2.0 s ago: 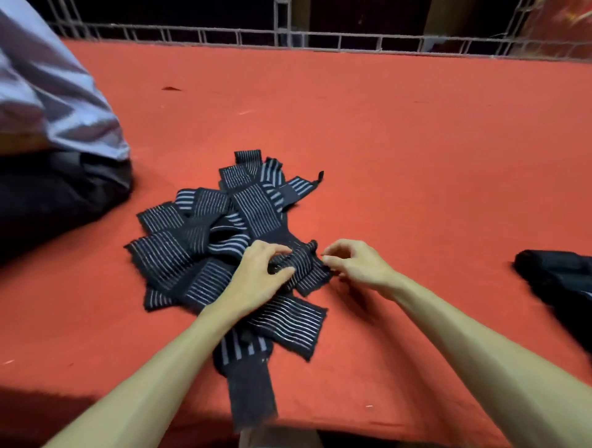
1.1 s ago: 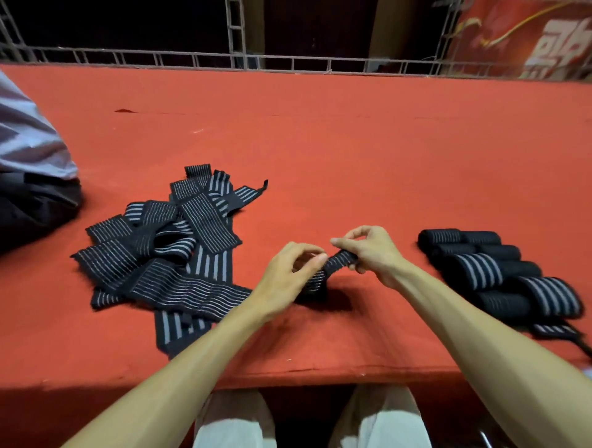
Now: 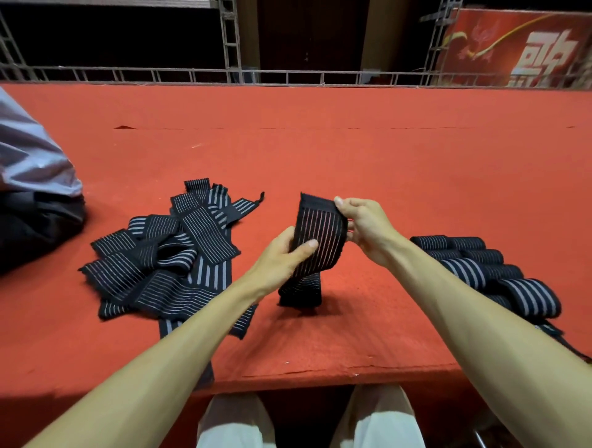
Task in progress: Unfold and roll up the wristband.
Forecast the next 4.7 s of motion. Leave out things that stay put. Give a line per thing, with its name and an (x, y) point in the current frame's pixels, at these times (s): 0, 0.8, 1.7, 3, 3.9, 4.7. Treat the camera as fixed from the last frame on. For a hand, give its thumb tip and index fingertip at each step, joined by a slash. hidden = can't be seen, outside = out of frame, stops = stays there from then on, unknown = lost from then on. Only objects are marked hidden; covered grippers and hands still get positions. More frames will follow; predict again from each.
black thin-striped wristband: (316, 248) (372, 320) (359, 319) stops
black thin-striped wristband: (209, 236) (209, 236) (209, 236) (242, 236) (259, 274) (260, 281)
left hand: (315, 242)/(317, 235) (354, 285)/(355, 289) (294, 283)/(298, 274) (262, 242)/(259, 245) (198, 249)/(206, 240) (189, 255)/(192, 236)
right hand: (332, 199)/(338, 215) (361, 210)/(366, 213) (314, 239)/(314, 233) (273, 235)/(279, 240) (242, 248)/(249, 251) (225, 245)/(229, 238)

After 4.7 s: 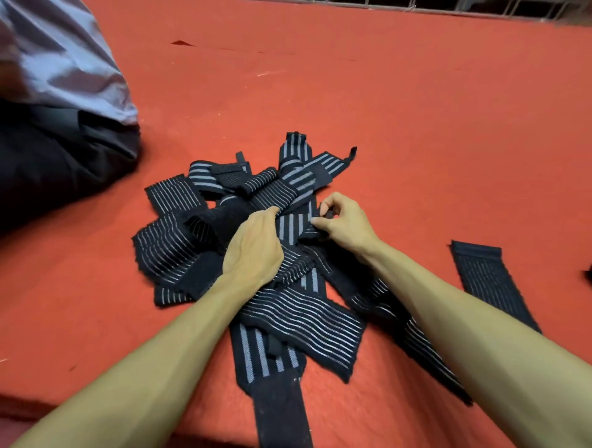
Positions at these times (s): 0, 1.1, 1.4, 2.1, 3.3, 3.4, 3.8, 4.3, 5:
black thin-striped wristband: (495, 294) (495, 294) (495, 294) (495, 294) (540, 383) (567, 388) outside outside (487, 412)
black thin-striped wristband: (356, 282) outside outside (429, 366) (427, 397) (427, 397) (427, 397) (427, 397) (423, 371)
left hand: (266, 230)/(271, 203) outside outside (424, 303)/(400, 306) (510, 320)/(482, 285) (511, 328)/(481, 273) outside outside/(577, 432) (417, 264)/(417, 258)
right hand: (313, 222)/(323, 215) outside outside (423, 242)/(433, 237) (516, 254)/(525, 256) (541, 255)/(555, 257) outside (584, 263)/(576, 260) (454, 275)/(464, 271)

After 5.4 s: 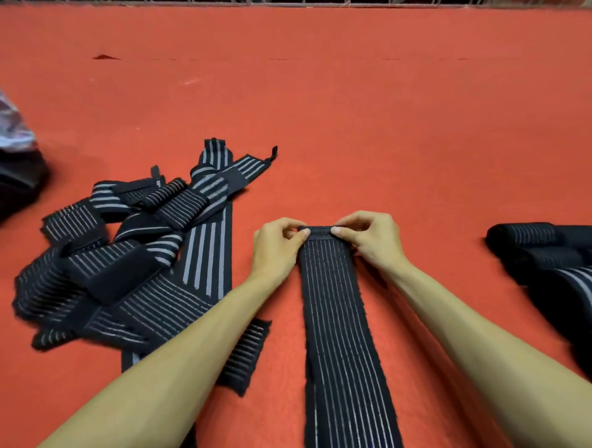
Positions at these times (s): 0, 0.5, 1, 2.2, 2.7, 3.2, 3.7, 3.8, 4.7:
black thin-striped wristband: (340, 333) (337, 330) (341, 345) (351, 349) (346, 337) stops
black thin-striped wristband: (339, 333) (335, 331) (337, 343) (347, 342) (345, 337) stops
left hand: (306, 230)/(307, 226) (305, 229)/(300, 219) (328, 237)/(330, 222) (344, 240)/(358, 238) (338, 254)/(345, 247) (338, 250)/(339, 238) (333, 252)/(343, 245) (332, 252)/(342, 244) (327, 246)/(336, 248)
right hand: (331, 230)/(335, 228) (331, 231)/(332, 226) (345, 230)/(346, 229) (365, 222)/(367, 247) (350, 247)/(351, 250) (349, 253)/(356, 244) (359, 235)/(348, 251) (355, 237)/(349, 247) (348, 250)/(352, 244)

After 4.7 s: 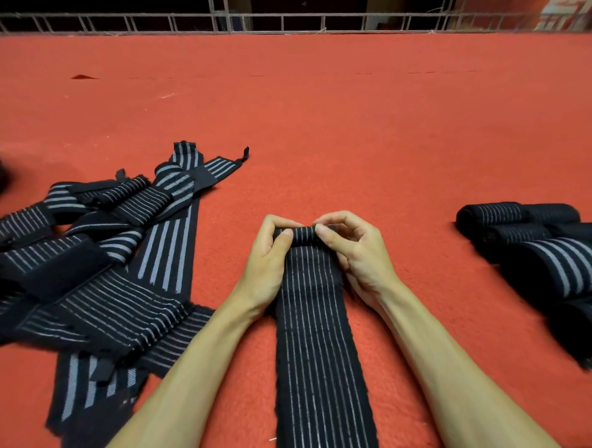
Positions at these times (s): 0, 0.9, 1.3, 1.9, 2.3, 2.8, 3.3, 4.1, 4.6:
black thin-striped wristband: (317, 328) (317, 316) (318, 317) (322, 318) (320, 308) (320, 306) (318, 287) (305, 266) (315, 267)
black thin-striped wristband: (317, 328) (317, 316) (318, 317) (322, 318) (320, 308) (320, 306) (318, 287) (305, 266) (315, 267)
left hand: (291, 230)/(301, 231) (299, 222)/(306, 223) (290, 234)/(298, 221) (303, 246)/(308, 212) (296, 231)/(301, 221) (300, 249)/(303, 212) (309, 229)/(306, 215) (287, 239)/(293, 206) (317, 237)/(312, 210)
right hand: (313, 232)/(315, 225) (312, 243)/(318, 229) (321, 224)/(308, 226) (311, 243)/(313, 231) (315, 252)/(321, 238) (317, 223)/(309, 229) (314, 246)/(318, 222) (303, 245)/(308, 219) (319, 234)/(318, 222)

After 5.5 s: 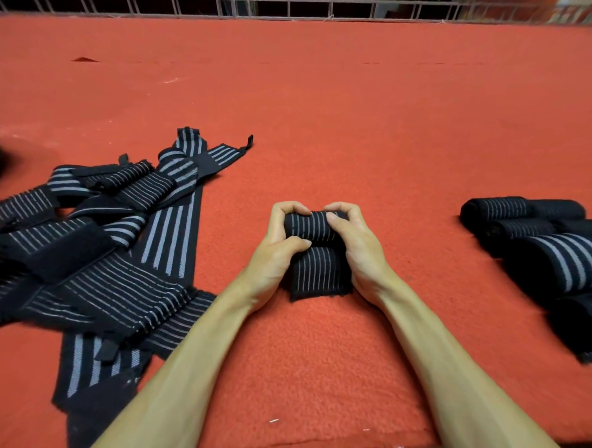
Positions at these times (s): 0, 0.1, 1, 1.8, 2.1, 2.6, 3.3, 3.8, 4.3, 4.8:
black thin-striped wristband: (316, 248) (318, 243) (314, 220) (459, 288) (543, 328) (532, 330) stops
black thin-striped wristband: (316, 248) (318, 243) (314, 220) (459, 288) (543, 328) (532, 330) stops
black thin-striped wristband: (79, 263) (79, 263) (79, 263) (79, 263) (79, 263) (79, 263) (65, 272) (126, 292) (176, 302) (172, 340)
black thin-striped wristband: (178, 322) (178, 322) (178, 322) (178, 322) (178, 322) (178, 322) (178, 322) (262, 358) (217, 365) outside
left hand: (309, 243)/(309, 214) (314, 233)/(311, 207) (312, 237)/(308, 202) (431, 302)/(424, 270) (508, 336)/(511, 305) (444, 314)/(444, 280) (158, 323)/(159, 302) (253, 335)/(255, 301) (181, 281)/(195, 280) (189, 304)/(189, 288)
right hand: (323, 214)/(322, 210) (326, 218)/(327, 207) (330, 211)/(324, 208) (474, 241)/(474, 240) (554, 220)/(552, 221) (457, 237)/(452, 236) (182, 312)/(199, 293) (272, 309)/(279, 300) (273, 317)/(276, 316) (207, 306)/(222, 312)

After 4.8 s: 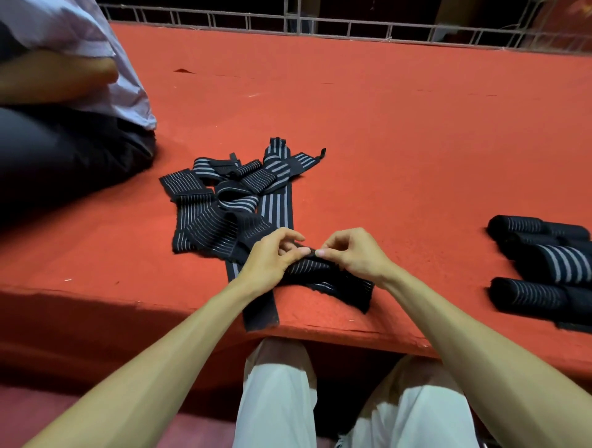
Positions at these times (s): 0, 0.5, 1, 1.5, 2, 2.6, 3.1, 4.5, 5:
black thin-striped wristband: (301, 263) (311, 266) (326, 204) (467, 201) (520, 254) (417, 270) (407, 268) stops
black thin-striped wristband: (338, 288) (338, 288) (338, 288) (338, 288) (338, 288) (338, 288) (338, 288) (275, 246) (279, 241)
left hand: (307, 247)/(305, 239) (307, 266)/(303, 246) (300, 224)/(295, 226) (417, 210)/(416, 203) (481, 222)/(490, 210) (398, 248)/(382, 248) (342, 244)/(351, 242) (230, 249)/(226, 229) (216, 243)/(215, 226)
right hand: (314, 252)/(321, 257) (328, 250)/(329, 261) (367, 173)/(364, 188) (510, 93)/(499, 106) (514, 119)/(513, 130) (412, 194)/(415, 192) (385, 209)/(382, 206) (288, 237)/(285, 237) (224, 225)/(240, 242)

